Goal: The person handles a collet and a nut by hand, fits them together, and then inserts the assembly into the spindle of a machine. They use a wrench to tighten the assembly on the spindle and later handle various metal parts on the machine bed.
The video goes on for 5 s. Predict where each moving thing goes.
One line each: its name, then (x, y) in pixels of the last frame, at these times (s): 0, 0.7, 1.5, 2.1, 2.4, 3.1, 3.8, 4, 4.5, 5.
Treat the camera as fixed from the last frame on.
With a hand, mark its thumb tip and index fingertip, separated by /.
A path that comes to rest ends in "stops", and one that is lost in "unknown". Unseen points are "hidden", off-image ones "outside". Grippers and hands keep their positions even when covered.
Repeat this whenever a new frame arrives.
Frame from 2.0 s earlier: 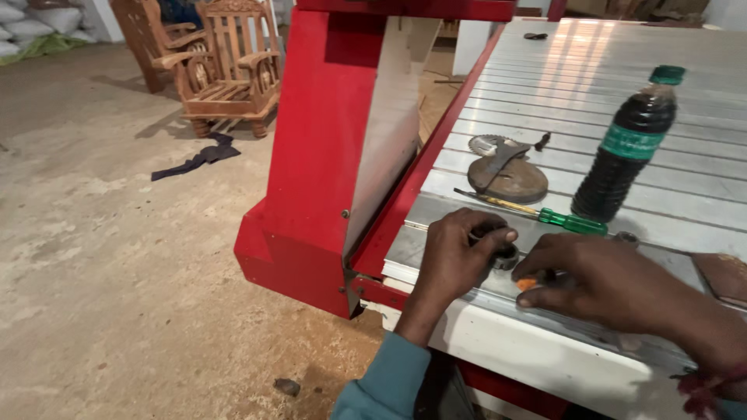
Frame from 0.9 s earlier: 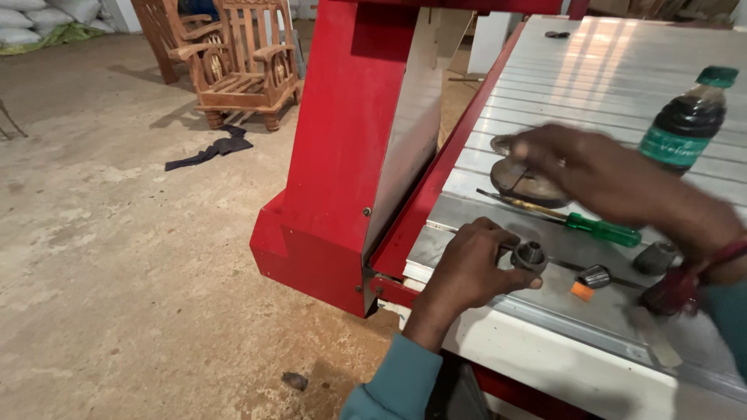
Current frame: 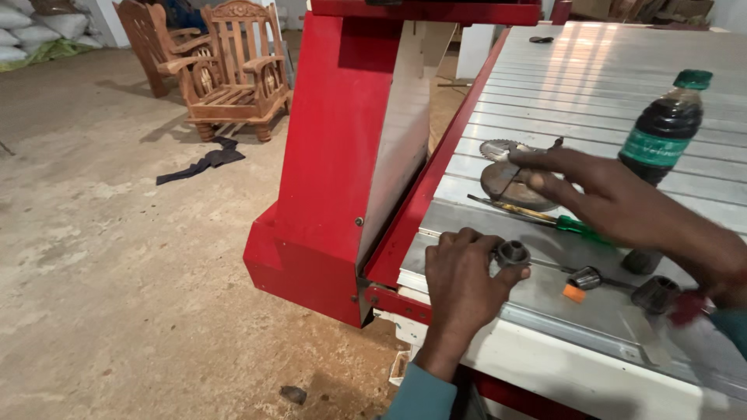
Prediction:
steel collet nut with collet: (511, 254) (491, 222) (531, 276) stops
small orange cap: (574, 293) (574, 293) (653, 263) (731, 234) (736, 240) outside outside (739, 303) (726, 288) outside
clear plastic bit tube: (645, 336) (631, 322) (721, 309) outside outside outside outside outside outside outside
left hand: (531, 274)/(502, 253) (492, 210)/(502, 223) (568, 292)/(533, 264) (703, 290)/(673, 257) (719, 302)/(692, 266) (687, 285)/(682, 264) (684, 289)/(686, 272) (677, 291)/(682, 275) (687, 303)/(672, 287) (721, 316)/(711, 305)
right hand: (530, 183)/(516, 160) (614, 336)/(607, 303) (605, 318)/(588, 298) (709, 234)/(687, 224) (728, 238)/(693, 228) outside (738, 300)/(734, 291) (720, 305)/(722, 303) (679, 381)/(673, 265) (650, 379)/(688, 265)

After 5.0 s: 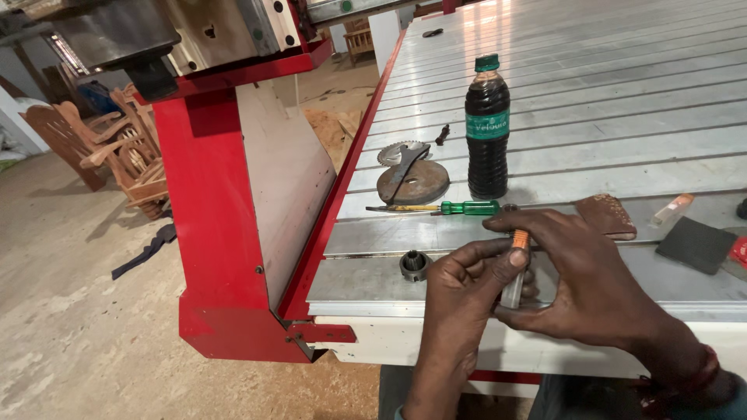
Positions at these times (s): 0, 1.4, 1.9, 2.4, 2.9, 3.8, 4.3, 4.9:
steel collet nut with collet: (414, 265) (414, 264) (412, 268) (408, 266) (404, 264) (413, 227) (410, 222) (411, 219)
small orange cap: (521, 238) (671, 202) hidden hidden hidden hidden hidden hidden
clear plastic bit tube: (512, 282) (659, 215) hidden hidden hidden hidden hidden hidden
thin metal router bit: (564, 251) (564, 251) (564, 251) (564, 251) (564, 251) (477, 234) (416, 223) (411, 250)
left hand: (519, 254)/(522, 245) (431, 280)/(414, 252) (430, 287)/(411, 257) (430, 296)/(387, 266) (426, 278)/(400, 257) (390, 217)/(418, 223) (388, 216)/(410, 223) (404, 219)/(416, 216)
right hand: (495, 321)/(490, 220) (508, 239)/(504, 215) (441, 251)/(447, 227) (343, 230)/(342, 189) (463, 177)/(457, 156) (507, 211)/(510, 202) (420, 230)/(418, 216) (421, 236)/(420, 221)

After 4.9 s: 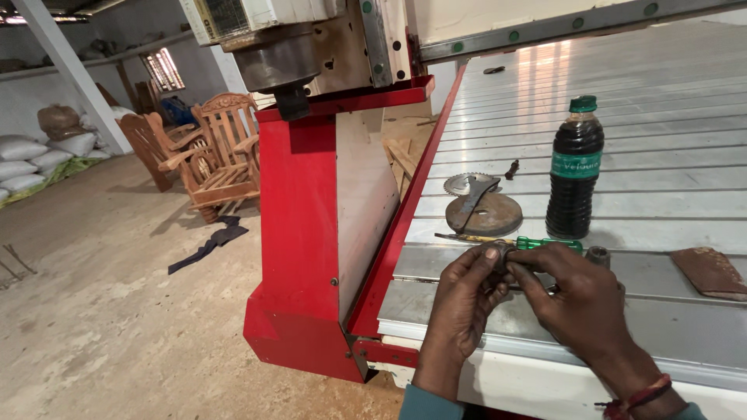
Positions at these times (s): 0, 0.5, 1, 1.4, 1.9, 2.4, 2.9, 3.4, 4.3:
steel collet nut with collet: (500, 253) (419, 251) (428, 271) (426, 269) (379, 220) (332, 149) (320, 136) (328, 138) (320, 132)
thin metal router bit: (502, 286) (494, 307) (476, 316) (475, 313) hidden hidden hidden hidden hidden
left hand: (494, 252)/(505, 250) (426, 252)/(423, 246) (441, 276)/(427, 259) (435, 276)/(425, 261) (379, 225)/(368, 216) (290, 118)/(304, 113) (293, 113)/(307, 114) (292, 111)/(308, 115) (292, 112)/(306, 109)
right hand: (514, 271)/(514, 256) (489, 316)/(494, 301) (484, 324)/(487, 303) (482, 304)/(482, 269) (392, 244)/(392, 205) (337, 158)/(337, 143) (331, 142)/(324, 134) (343, 139)/(325, 147) (354, 127)/(327, 139)

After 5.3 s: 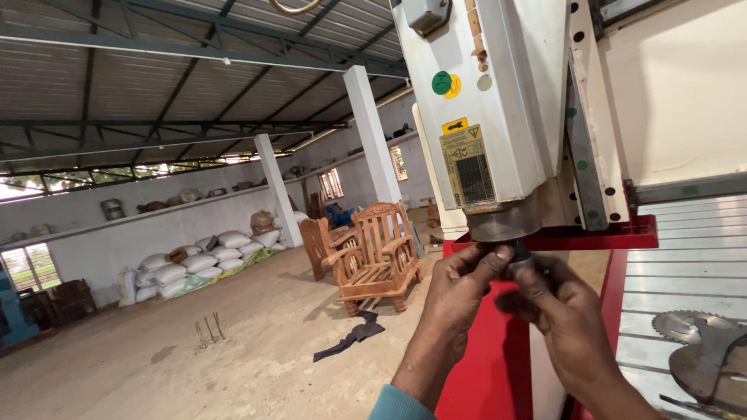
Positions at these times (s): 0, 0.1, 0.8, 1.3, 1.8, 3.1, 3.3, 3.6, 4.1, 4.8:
right hand: (530, 268)/(511, 267) (542, 268)/(507, 276) (550, 267)/(520, 265) (542, 269)/(517, 261) (539, 270)/(516, 264) (529, 259)/(496, 275) (539, 262)/(499, 265) (530, 257)/(500, 259) (533, 329)/(539, 316) outside

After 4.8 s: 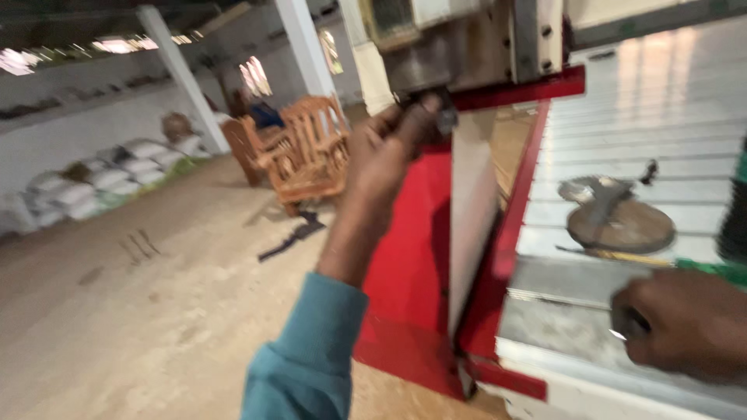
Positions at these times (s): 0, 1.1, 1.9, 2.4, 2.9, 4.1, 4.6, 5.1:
steel collet nut with collet: (446, 119) (446, 119) (446, 119) (446, 119) (446, 119) (435, 129) stops
thin metal router bit: (619, 336) (445, 143) (447, 141) (448, 138) (451, 146) hidden hidden (442, 155)
left hand: (432, 103)/(438, 108) (434, 97)/(444, 103) (434, 97)/(444, 106) (429, 97)/(443, 98) (423, 108)/(440, 105) (390, 144)/(420, 121) (397, 136)/(465, 129) (401, 149)/(456, 136)
right hand: (640, 349)/(643, 341) (455, 147)/(443, 142) (454, 146)/(442, 142) (453, 146)/(441, 140) (457, 148)/(445, 159) (431, 109)/(435, 115) (428, 116)/(438, 117) (428, 113)/(441, 121)

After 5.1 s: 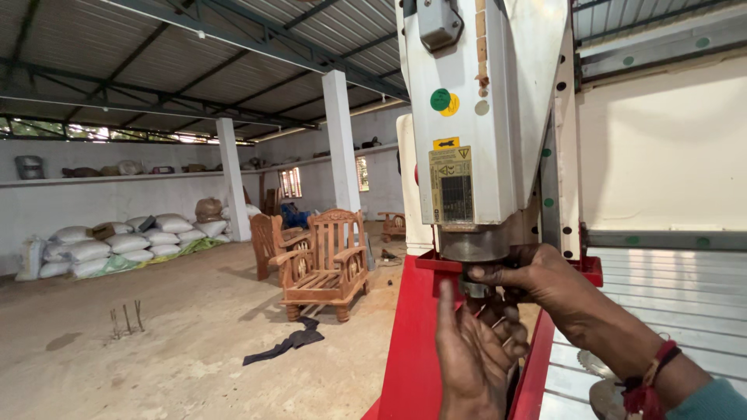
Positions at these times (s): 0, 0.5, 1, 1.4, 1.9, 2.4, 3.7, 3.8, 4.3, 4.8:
steel collet nut with collet: (476, 288) (483, 288) (477, 286) (491, 284) (491, 284) (492, 285) (474, 284) stops
left hand: (445, 296)/(495, 297) (453, 290)/(492, 299) (461, 264)/(461, 261) (486, 273)/(477, 270) (489, 273)/(481, 275) (486, 271)/(483, 274) (479, 300)/(460, 264) (478, 298)/(462, 268) (476, 297)/(455, 257) (474, 296)/(457, 262)
right hand: (476, 275)/(483, 282) (479, 271)/(483, 275) (513, 277)/(499, 294) (507, 330)/(496, 321) (489, 309)/(475, 303) (493, 308)/(479, 308) (502, 319)/(497, 306) (515, 291)/(515, 280) (481, 291)/(470, 278) (470, 292)/(477, 271)

